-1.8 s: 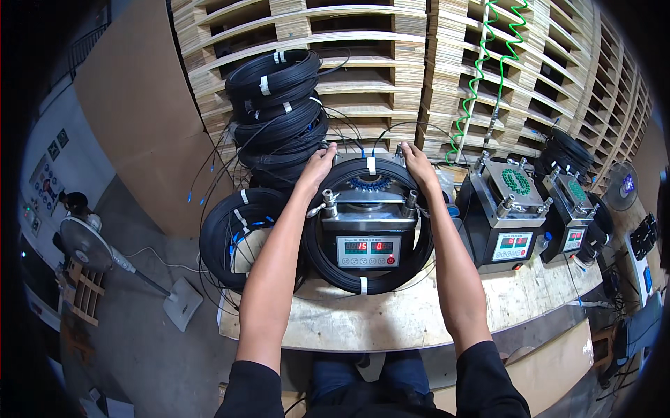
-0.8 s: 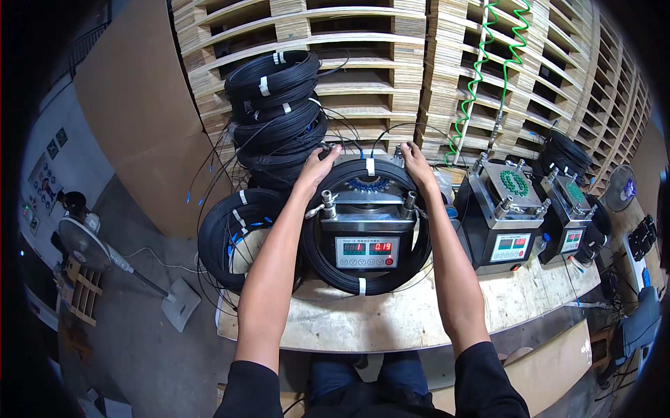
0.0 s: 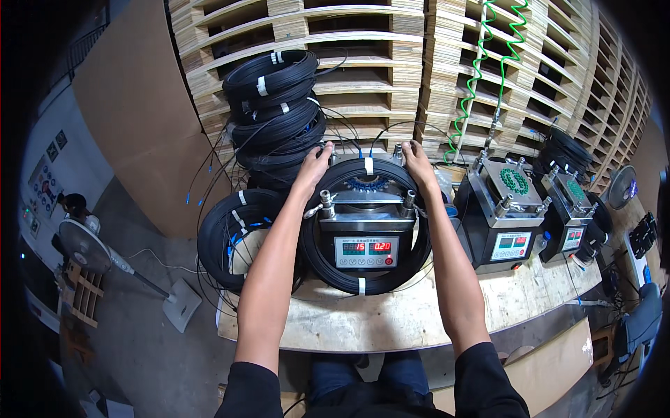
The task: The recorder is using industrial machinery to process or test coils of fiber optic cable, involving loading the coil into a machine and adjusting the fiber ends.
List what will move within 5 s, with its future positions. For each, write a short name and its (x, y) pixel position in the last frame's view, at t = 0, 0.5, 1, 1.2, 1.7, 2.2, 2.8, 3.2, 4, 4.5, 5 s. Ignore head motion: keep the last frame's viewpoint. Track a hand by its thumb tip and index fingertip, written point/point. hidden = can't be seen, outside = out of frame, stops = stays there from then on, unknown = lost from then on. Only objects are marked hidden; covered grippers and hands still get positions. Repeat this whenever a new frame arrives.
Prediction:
left hand: (328, 143)/(320, 149) (330, 142)/(330, 151) (332, 144)/(331, 150) (331, 144)/(330, 151) (330, 143)/(332, 152) (330, 141)/(332, 151) (330, 143)/(321, 149) (331, 142)/(331, 151) (330, 141)/(329, 151) (331, 141)/(333, 153) (330, 141)/(327, 150)

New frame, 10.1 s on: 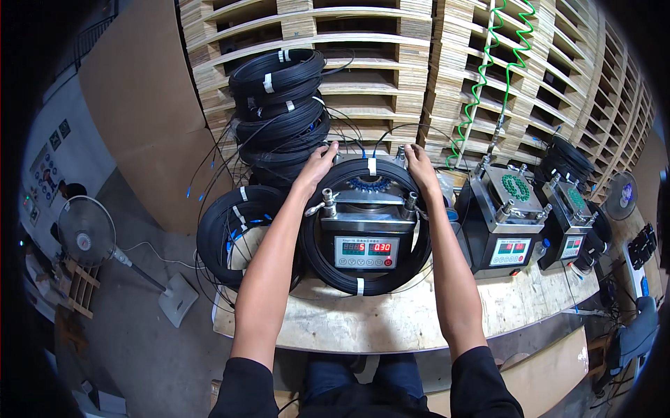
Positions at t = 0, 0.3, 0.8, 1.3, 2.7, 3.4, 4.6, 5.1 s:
left hand: (336, 142)/(330, 151) (332, 141)/(333, 152) (333, 143)/(329, 152) (330, 141)/(333, 155) (326, 144)/(311, 149) (327, 142)/(329, 147) (320, 180)/(316, 172) (314, 207)/(307, 211)
right hand: (405, 144)/(410, 143) (402, 144)/(404, 148) (403, 145)/(407, 145) (407, 139)/(410, 154) (384, 135)/(382, 150) (394, 149)/(397, 142) (416, 161)/(421, 148) (420, 213)/(428, 214)

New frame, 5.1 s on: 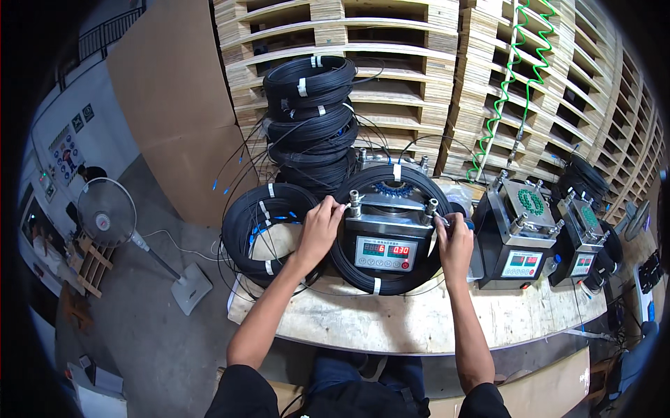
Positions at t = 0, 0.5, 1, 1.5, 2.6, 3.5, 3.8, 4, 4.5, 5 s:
metal clamp lever: (343, 207) (372, 207) stops
metal clamp lever: (441, 219) (440, 216) (439, 220) (435, 221) (419, 213) stops
left hand: (344, 206)/(337, 208) (383, 207)/(370, 204) (366, 198)/(351, 173) (369, 202)/(351, 176) (383, 166)/(380, 156) (394, 166)/(387, 161) (393, 139)/(388, 141) (395, 130)/(394, 128) (398, 144)/(396, 138) (337, 157)/(346, 150)
right hand: (443, 219)/(450, 221) (441, 217)/(446, 222) (442, 215)/(448, 221) (431, 225)/(435, 229) (402, 173)/(401, 172) (408, 170)/(412, 166) (423, 163)/(418, 161) (414, 146)/(410, 137) (408, 143)/(405, 139) (461, 163)/(459, 160)

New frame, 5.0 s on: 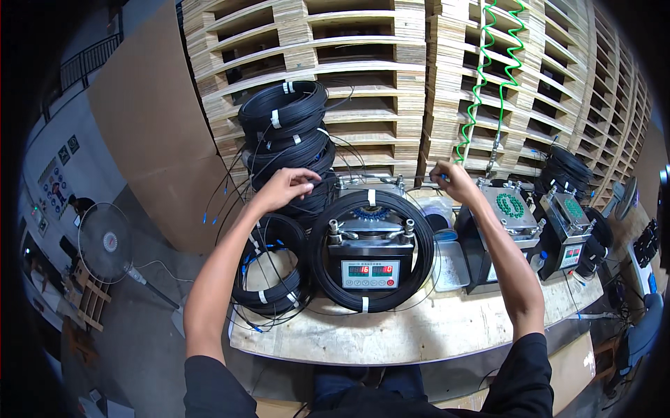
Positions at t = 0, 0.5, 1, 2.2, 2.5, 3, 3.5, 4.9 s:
black fiber optic cable coil: (371, 251) (371, 251) (371, 251) (371, 251) (371, 249) (367, 242) (409, 338) (364, 351)
left hand: (311, 188)/(320, 180) (302, 200)/(301, 199) (309, 136)/(312, 145) (312, 258)/(303, 249) (315, 260)/(310, 256) (317, 250)/(304, 237) (347, 332)/(334, 307) (315, 346)/(301, 336)
right hand: (433, 178)/(432, 175) (431, 195)/(429, 190) (397, 165)/(395, 164) (439, 230)/(431, 221) (433, 230)/(423, 217) (419, 229)/(425, 210) (472, 337)/(480, 317) (416, 319)/(423, 310)

